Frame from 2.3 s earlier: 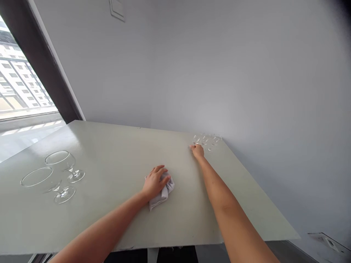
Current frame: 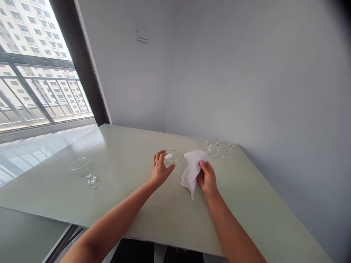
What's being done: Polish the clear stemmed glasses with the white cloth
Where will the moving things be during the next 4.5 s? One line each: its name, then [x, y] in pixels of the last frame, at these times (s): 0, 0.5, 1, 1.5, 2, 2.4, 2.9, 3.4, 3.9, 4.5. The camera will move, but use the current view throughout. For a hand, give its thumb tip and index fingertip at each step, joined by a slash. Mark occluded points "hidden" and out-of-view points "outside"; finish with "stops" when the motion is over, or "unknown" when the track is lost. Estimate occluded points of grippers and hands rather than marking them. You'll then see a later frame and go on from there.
white cloth: [192, 171] [176, 178] [177, 182] [180, 179] [184, 179] [185, 180] [185, 180] [185, 178] [183, 178] [186, 179]
clear stemmed glass: [171, 159] [168, 167] [170, 168] [177, 167] [179, 167] [178, 174] [178, 173] [179, 172] [178, 171] [179, 179]
left hand: [172, 166]/[169, 156] [170, 170]/[170, 161] [170, 174]/[174, 164] [176, 171]/[180, 163] [175, 174]/[178, 165] [176, 176]/[178, 175] [177, 177]/[173, 181] [176, 176]/[175, 178] [175, 177]/[172, 179] [176, 179]/[175, 183]
right hand: [200, 161]/[198, 159] [177, 174]/[173, 170] [174, 178]/[171, 169] [187, 166]/[183, 170] [185, 169]/[183, 172] [186, 178]/[184, 176] [185, 180]/[182, 176] [185, 178]/[181, 174] [183, 177]/[181, 175] [189, 190]/[186, 188]

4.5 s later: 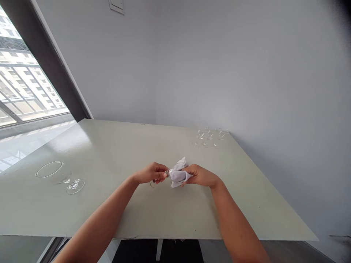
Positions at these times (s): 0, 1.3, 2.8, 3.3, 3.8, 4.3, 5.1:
white cloth: [179, 173] [181, 158] [163, 168] [168, 160] [166, 177] stops
clear stemmed glass: [171, 175] [176, 161] [156, 158] [150, 155] [164, 163] [203, 143] [202, 142]
right hand: [183, 184]/[179, 182] [188, 154]/[183, 151] [161, 188]/[159, 168] [165, 177]/[160, 166] [166, 169]/[164, 162] [199, 148]/[199, 147] [191, 157]/[190, 157]

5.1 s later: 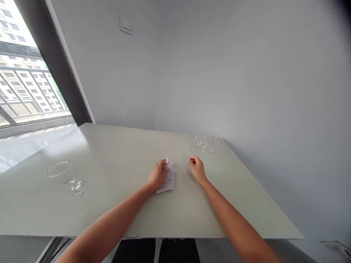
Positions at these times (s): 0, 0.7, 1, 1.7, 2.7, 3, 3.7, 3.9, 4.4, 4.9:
white cloth: [167, 178] [169, 170] [168, 170] [169, 171] [171, 151] [163, 158] [172, 161] [174, 164] [172, 168] [169, 167]
clear stemmed glass: [66, 178] [66, 178] [64, 178] [136, 151] [163, 150] [160, 152] [168, 157] [170, 159] [171, 159] [168, 162]
left hand: [166, 168]/[167, 161] [94, 179]/[68, 184] [85, 173]/[54, 179] [142, 154]/[135, 151] [163, 155]/[159, 145] [162, 155]/[159, 146] [168, 161]/[169, 150] [168, 161]/[172, 152] [170, 161]/[173, 154] [164, 169]/[168, 161]
right hand: [190, 161]/[189, 161] [168, 181]/[165, 178] [168, 181]/[164, 179] [166, 184]/[164, 177] [175, 145]/[171, 147] [166, 157]/[160, 153] [175, 163]/[172, 157] [173, 165]/[170, 163] [169, 165]/[166, 163] [169, 171]/[166, 171]

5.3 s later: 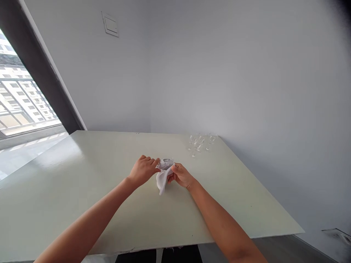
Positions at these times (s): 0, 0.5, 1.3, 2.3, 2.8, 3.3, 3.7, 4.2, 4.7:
white cloth: [164, 175] [160, 176] [162, 174] [164, 176] [167, 156] [169, 172] [163, 165] [161, 175] [156, 176]
clear stemmed glass: [163, 165] [159, 169] [161, 168] [160, 176] [155, 162] [167, 176] [161, 165] [163, 161] [147, 163]
left hand: [159, 169]/[159, 162] [156, 173]/[156, 166] [157, 171]/[158, 166] [157, 174]/[150, 184] [148, 170]/[147, 175] [161, 180]/[163, 173] [155, 171]/[155, 160] [158, 175]/[161, 162] [151, 162]/[152, 160]
right hand: [170, 167]/[163, 170] [163, 176]/[158, 172] [165, 166]/[161, 169] [167, 179]/[161, 177] [165, 172]/[160, 164] [172, 162]/[170, 165] [168, 164]/[165, 163] [162, 170]/[160, 172] [162, 172]/[158, 172]

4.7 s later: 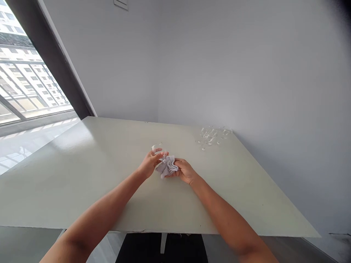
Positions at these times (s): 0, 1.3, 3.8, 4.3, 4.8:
white cloth: [167, 166] [182, 156] hidden hidden [179, 166]
clear stemmed glass: [159, 153] [169, 161] [226, 155] hidden hidden
left hand: [162, 151]/[162, 149] [176, 171]/[169, 150] unknown
right hand: [173, 162]/[170, 162] [171, 164]/[170, 166] [227, 162]/[224, 159] unknown

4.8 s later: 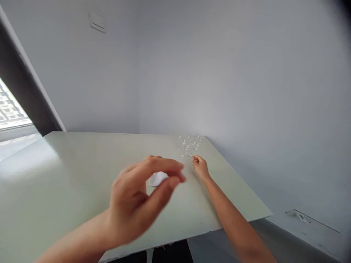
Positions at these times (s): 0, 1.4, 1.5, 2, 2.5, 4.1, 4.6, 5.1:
clear stemmed glass: [181, 142] [181, 142] [181, 142] [181, 142] [175, 143] [78, 153] [72, 155] [72, 155]
clear stemmed glass: [184, 148] [133, 142] [130, 143] [90, 143] stops
clear stemmed glass: hidden [192, 146] [192, 146] [192, 146] [192, 146] [193, 146] [150, 156] [85, 162]
left hand: [160, 196]/[167, 184] [137, 149]/[137, 150] [133, 149]/[133, 150] [97, 150]/[97, 150] [104, 154]/[102, 150] [86, 165]/[81, 161] [142, 164]/[143, 160] [91, 165]/[93, 166]

